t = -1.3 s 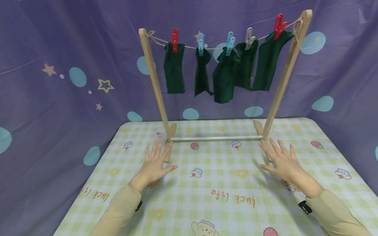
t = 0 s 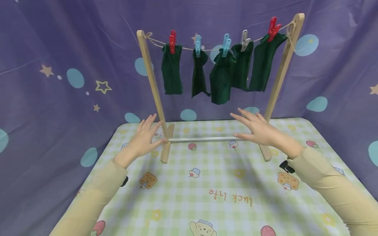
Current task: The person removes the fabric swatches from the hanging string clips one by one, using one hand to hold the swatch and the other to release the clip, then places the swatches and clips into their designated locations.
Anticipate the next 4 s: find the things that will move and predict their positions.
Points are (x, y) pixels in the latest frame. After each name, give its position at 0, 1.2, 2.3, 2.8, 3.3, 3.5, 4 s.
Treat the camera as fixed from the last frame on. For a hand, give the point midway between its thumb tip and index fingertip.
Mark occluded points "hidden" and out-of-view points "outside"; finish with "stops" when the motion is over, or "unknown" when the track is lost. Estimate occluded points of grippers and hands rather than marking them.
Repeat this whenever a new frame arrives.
left hand: (160, 131) (157, 87) (160, 82) (161, 84) (162, 88) (161, 89) (158, 86)
right hand: (229, 125) (194, 67) (173, 39) (169, 37) (169, 40) (168, 41) (171, 39)

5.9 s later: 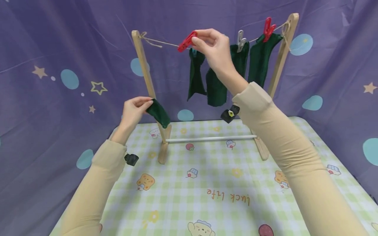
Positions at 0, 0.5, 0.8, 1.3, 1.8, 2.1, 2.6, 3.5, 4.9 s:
red clothespin: hidden (208, 61) (218, 76) (231, 102) (237, 123) (239, 131) (241, 141) (243, 146) (244, 150)
dark green fabric swatch: hidden (152, 123) (150, 130) (146, 139) (144, 144) (143, 147) (142, 153) (138, 162) (131, 172)

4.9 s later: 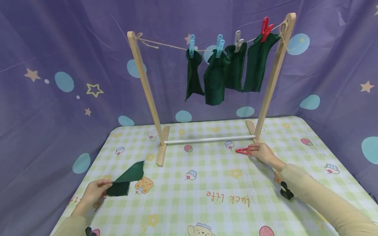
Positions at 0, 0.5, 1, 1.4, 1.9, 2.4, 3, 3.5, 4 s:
left hand: (107, 183) (111, 171) (128, 150) (143, 134) (159, 119) (168, 103) (177, 83) (184, 77) (186, 75)
right hand: (244, 150) (243, 142) (235, 124) (231, 110) (222, 94) (214, 77) (205, 57) (198, 46) (191, 41)

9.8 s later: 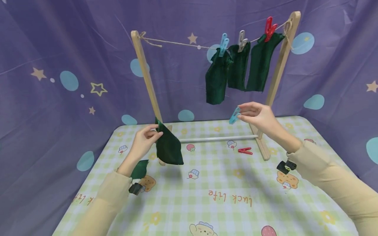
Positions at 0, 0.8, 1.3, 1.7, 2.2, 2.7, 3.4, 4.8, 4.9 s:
light blue clothespin: (235, 115) (238, 142) (242, 152) (244, 154) (243, 156) (243, 157) (245, 160) stops
dark green fabric swatch: (168, 146) (162, 166) (160, 175) (163, 177) (154, 183) (150, 187) (147, 188) (146, 192) (146, 192)
left hand: (157, 129) (150, 151) (148, 160) (148, 163) (145, 167) (141, 170) (138, 170) (152, 145) (155, 143)
right hand: (234, 112) (237, 139) (241, 148) (243, 151) (244, 153) (244, 155) (247, 159) (245, 129) (244, 125)

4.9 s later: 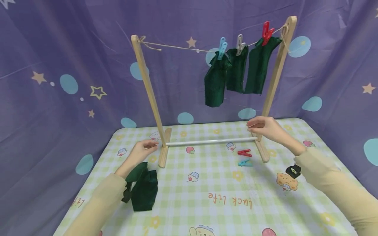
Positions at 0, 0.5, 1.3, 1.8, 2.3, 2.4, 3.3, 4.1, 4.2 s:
left hand: (154, 145) (163, 132) (181, 109) (188, 94) (194, 88) (194, 87) (203, 90) stops
right hand: (243, 127) (241, 114) (233, 83) (228, 63) (225, 51) (225, 49) (222, 38) (220, 42) (220, 42)

